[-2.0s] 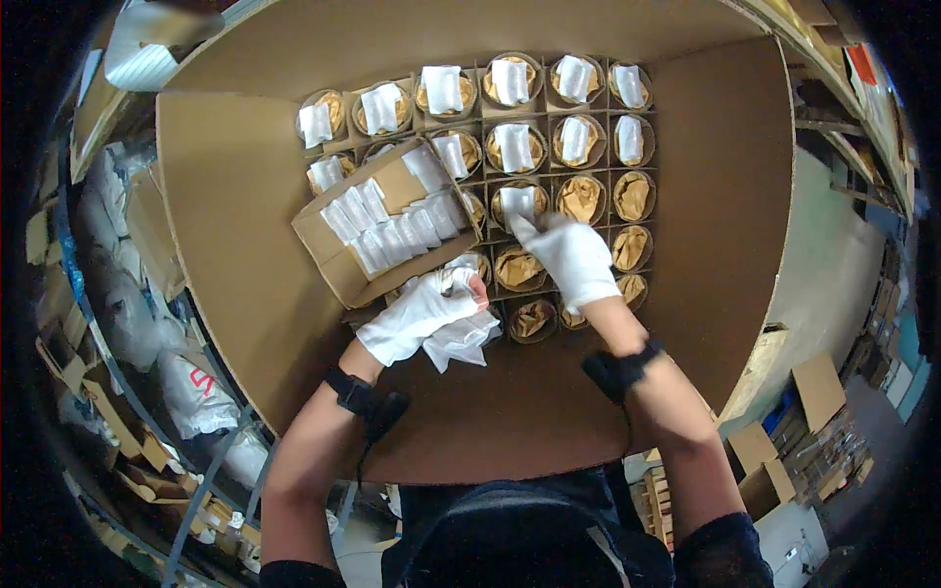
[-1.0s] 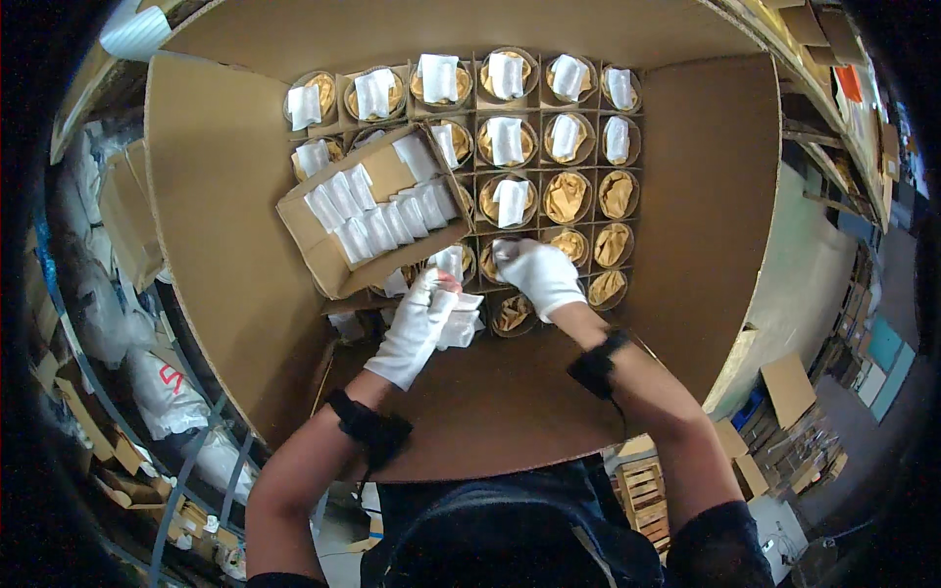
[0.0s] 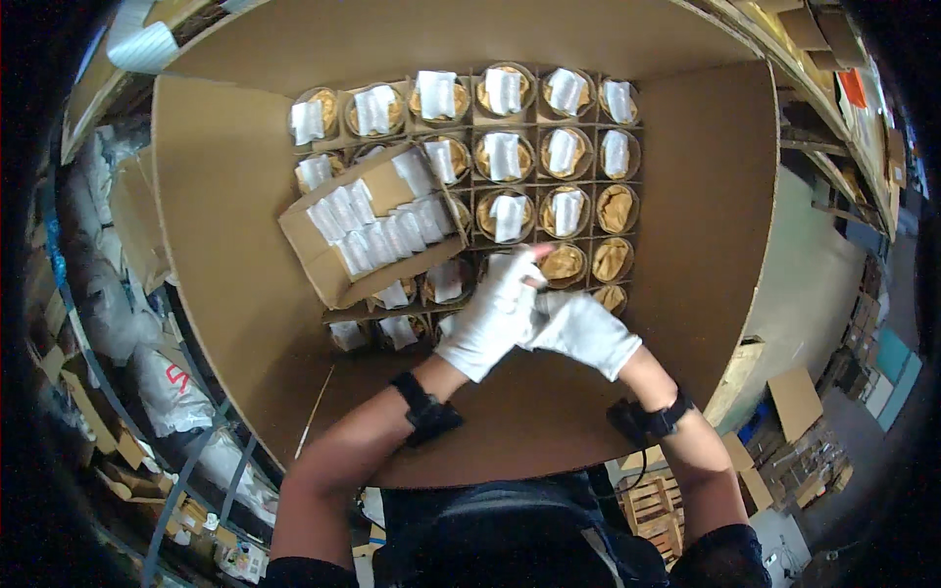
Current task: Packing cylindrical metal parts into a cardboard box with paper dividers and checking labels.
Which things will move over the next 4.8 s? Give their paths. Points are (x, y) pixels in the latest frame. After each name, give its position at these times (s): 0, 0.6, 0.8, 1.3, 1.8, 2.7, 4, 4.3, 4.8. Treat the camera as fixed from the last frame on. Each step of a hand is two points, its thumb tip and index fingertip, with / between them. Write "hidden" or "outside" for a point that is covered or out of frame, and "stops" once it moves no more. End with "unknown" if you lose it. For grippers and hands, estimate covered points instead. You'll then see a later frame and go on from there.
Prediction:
bunch of white packets: (403, 234) (403, 234) (397, 227) (407, 225) (478, 341) (510, 342) hidden hidden hidden
small white packet: (538, 312) (622, 199) (617, 206) stops
small white packet: hidden hidden hidden hidden (519, 323) (560, 267) stops
left hand: (525, 282)/(539, 252) (368, 229)/(372, 211) (425, 223)/(415, 197) (433, 231)/(423, 199) (494, 318)/(493, 308) (513, 316)/(528, 310) (450, 297)/(457, 290) (406, 189)/(389, 176) (426, 195)/(405, 188)
right hand: (525, 322)/(542, 320) (614, 204)/(631, 210) (585, 213)/(598, 220) (465, 241)/(475, 246) (533, 319)/(526, 309) (612, 262)/(622, 275) (516, 352)/(528, 347) (514, 328)/(524, 326) (525, 255)/(529, 272)

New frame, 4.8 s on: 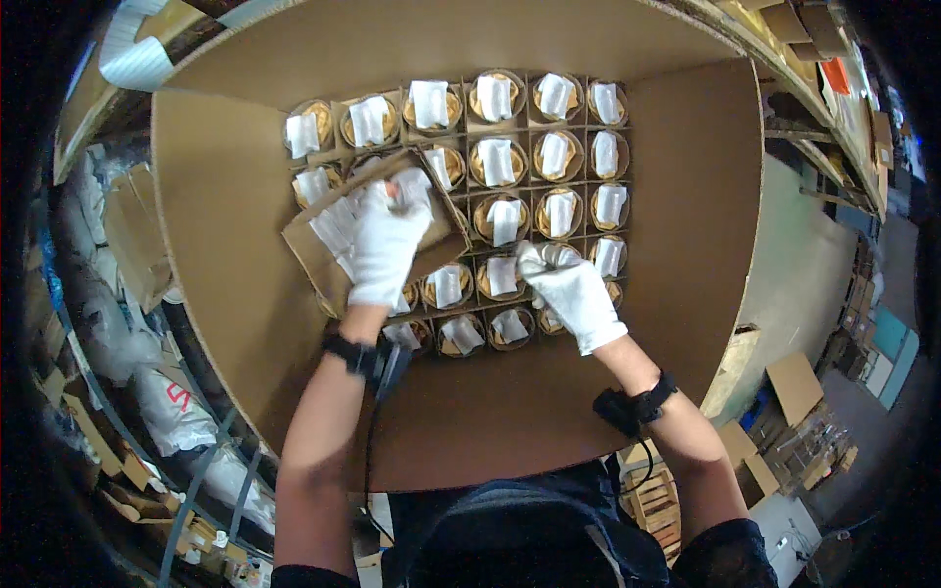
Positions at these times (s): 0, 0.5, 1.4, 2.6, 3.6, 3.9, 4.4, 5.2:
small cardboard box of packets: (375, 231) (375, 231) (400, 227) hidden hidden hidden hidden hidden
small white packet: (412, 185) (599, 318) (603, 301) stops
left hand: (427, 202)/(405, 196) (457, 328)/(459, 315) (342, 291)/(344, 295) unknown
right hand: (527, 257)/(531, 273) (592, 324)/(583, 320) (587, 282)/(595, 281) unknown

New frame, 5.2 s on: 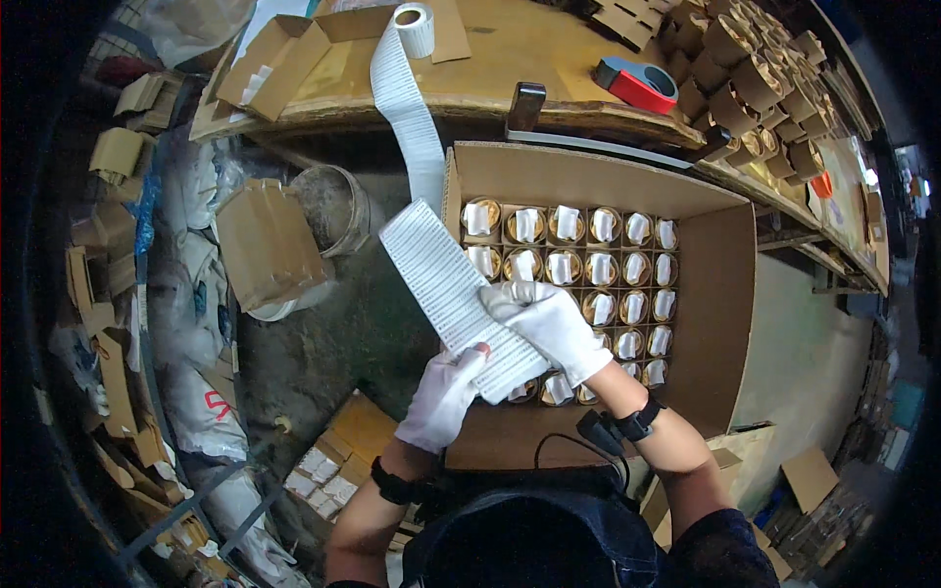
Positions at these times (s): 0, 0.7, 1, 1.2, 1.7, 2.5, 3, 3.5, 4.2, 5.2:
roll of white labels with trailing strip: (413, 29) (412, 36) (418, 39) (411, 48) (424, 206) (412, 206) (397, 188) (411, 199) (421, 186) (435, 167)
narrow white label: hidden hidden hidden (479, 304) (486, 220) (479, 218) stops
narrow white label: hidden hidden hidden hidden hidden hidden (523, 253) (526, 227) stops
left hand: (471, 345)/(490, 340) (459, 329)/(487, 324) (465, 321)/(491, 313) (425, 298)/(441, 285) (452, 324)/(459, 318) (456, 330)/(471, 319) (426, 309)/(420, 289) (442, 344)/(443, 332) (465, 332)/(464, 309) (452, 332)/(450, 295)
right hand: (488, 311)/(487, 305) (494, 336)/(493, 309) (495, 324)/(502, 306) (490, 284)/(487, 283) (482, 208)/(487, 202) (477, 322)/(480, 291) (532, 235)/(524, 226) (516, 216)/(515, 218) (489, 305)/(489, 287) (583, 224)/(587, 219)

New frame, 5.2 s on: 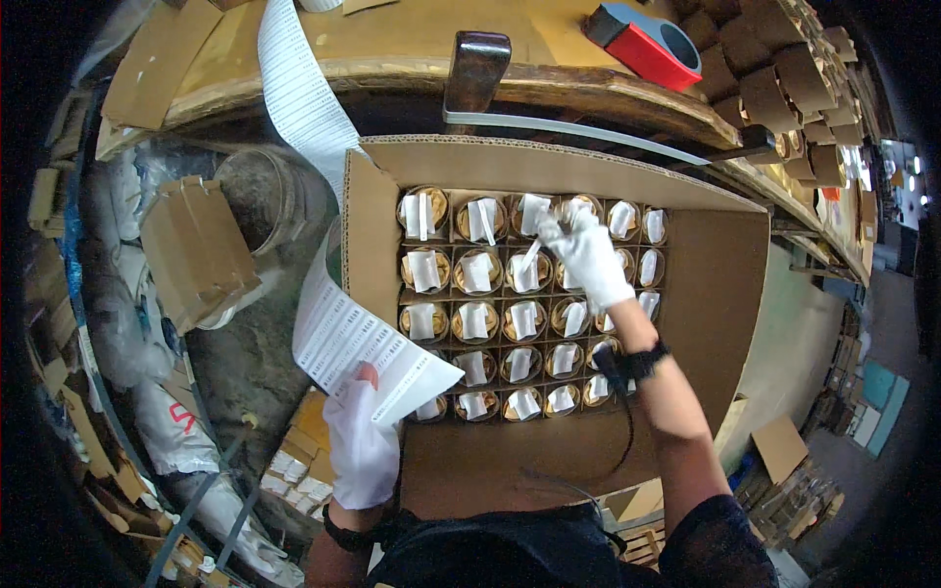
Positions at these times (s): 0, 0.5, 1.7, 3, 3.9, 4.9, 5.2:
roll of white labels with trailing strip: (331, 184) (324, 215) (321, 167) outside (313, 252) outside outside
narrow white label: (531, 254) hidden (535, 220) stops
narrow white label: hidden hidden hidden (556, 279) (617, 220) stops
left hand: (384, 402)/(374, 360) (373, 403)/(380, 387) (342, 404)/(345, 391) (297, 414)/(295, 378) (386, 442)/(386, 417) (288, 382)/(286, 364) (333, 412)/(318, 394)
right hand: (552, 225)/(558, 217) (512, 230)/(520, 228) (603, 199)/(621, 196) (580, 267)/(577, 258) (419, 446)/(416, 424) (662, 219)/(670, 209) (619, 236)/(615, 234)

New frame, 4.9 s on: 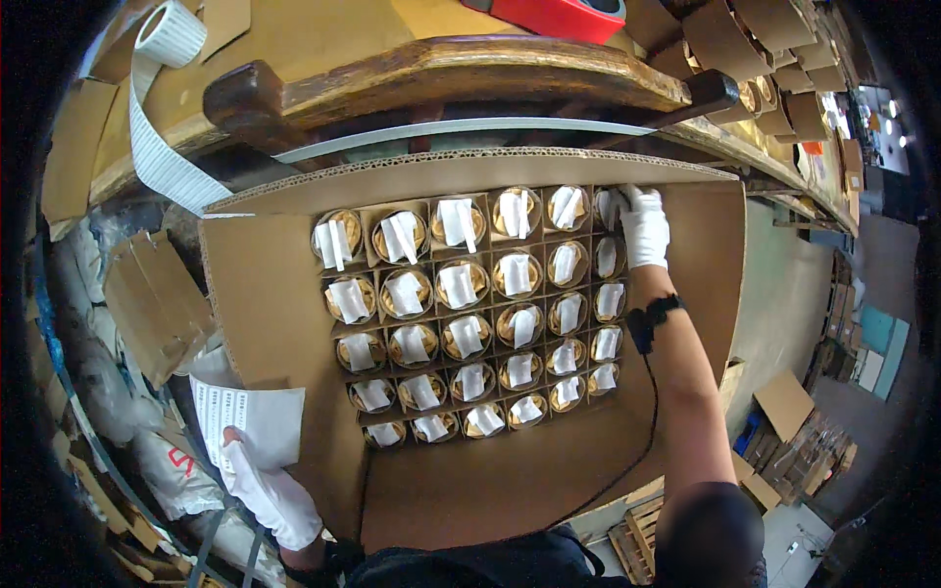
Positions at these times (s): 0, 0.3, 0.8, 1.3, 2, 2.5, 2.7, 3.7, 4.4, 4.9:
roll of white labels with trailing strip: (171, 35) (175, 40) (204, 312) (214, 310) (212, 325) (217, 323) (214, 328) (218, 313) (225, 333) (203, 296)
narrow white label: hidden hidden hidden hidden hidden (410, 325) (409, 296) stops
narrow white label: hidden hidden hidden hidden hidden hidden hidden (466, 309) (467, 289) (467, 289)
left hand: (225, 437)/(228, 414) (268, 462)/(258, 443) (329, 481)/(340, 458) (266, 472)/(261, 453) (328, 483)/(325, 461) (291, 471)/(270, 455) (301, 479)/(296, 468) (301, 478)/(287, 469) (325, 485)/(312, 469) (309, 471)/(267, 448)
right hand: (633, 200)/(641, 187) (569, 234)/(567, 230) (344, 485)/(329, 467) (374, 284)/(379, 276) (337, 491)/(323, 466) (421, 287)/(423, 281) (419, 269)/(429, 251) (479, 282)/(487, 278) (335, 497)/(324, 471) (468, 354)/(465, 344)

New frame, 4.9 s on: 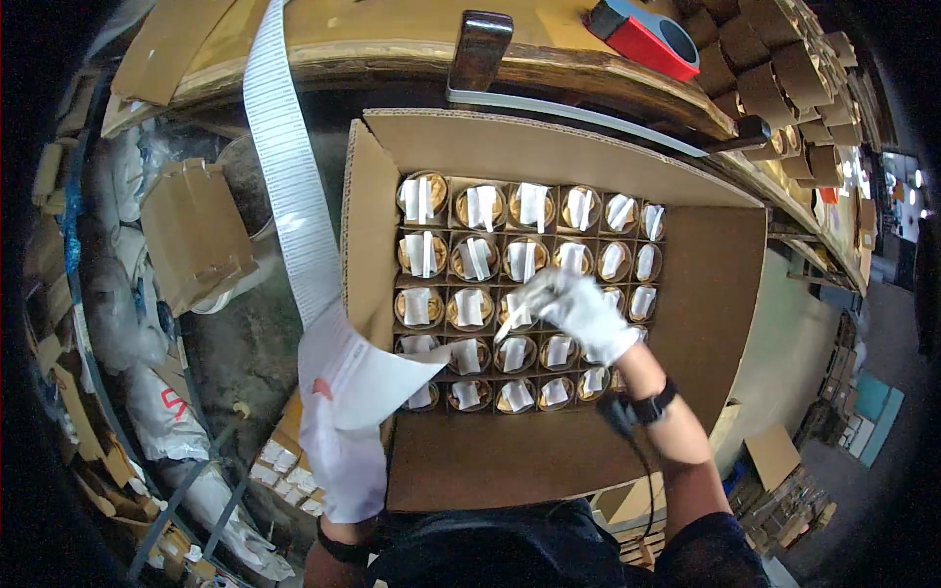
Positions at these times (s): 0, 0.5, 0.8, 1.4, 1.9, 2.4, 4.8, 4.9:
roll of white labels with trailing strip: (298, 206) (319, 223) (317, 248) (303, 186) (305, 182) (318, 242) (297, 249) (292, 256)
narrow white label: (509, 322) (573, 261) stops
narrow white label: hidden hidden hidden (503, 336) (613, 262) stops
left hand: (362, 403)/(325, 371) (344, 401)/(342, 388) (372, 423)/(369, 399) (365, 413)/(336, 376) (324, 403)/(319, 377) (385, 428)/(373, 407) (350, 384)/(372, 361) (333, 378)/(353, 352)
right hand: (530, 313)/(529, 303) (551, 247)/(564, 238) (401, 424)/(398, 388) (525, 321)/(521, 316) (621, 242)/(641, 230) (403, 416)/(425, 407) (418, 378)/(425, 355) (413, 373)/(418, 344)

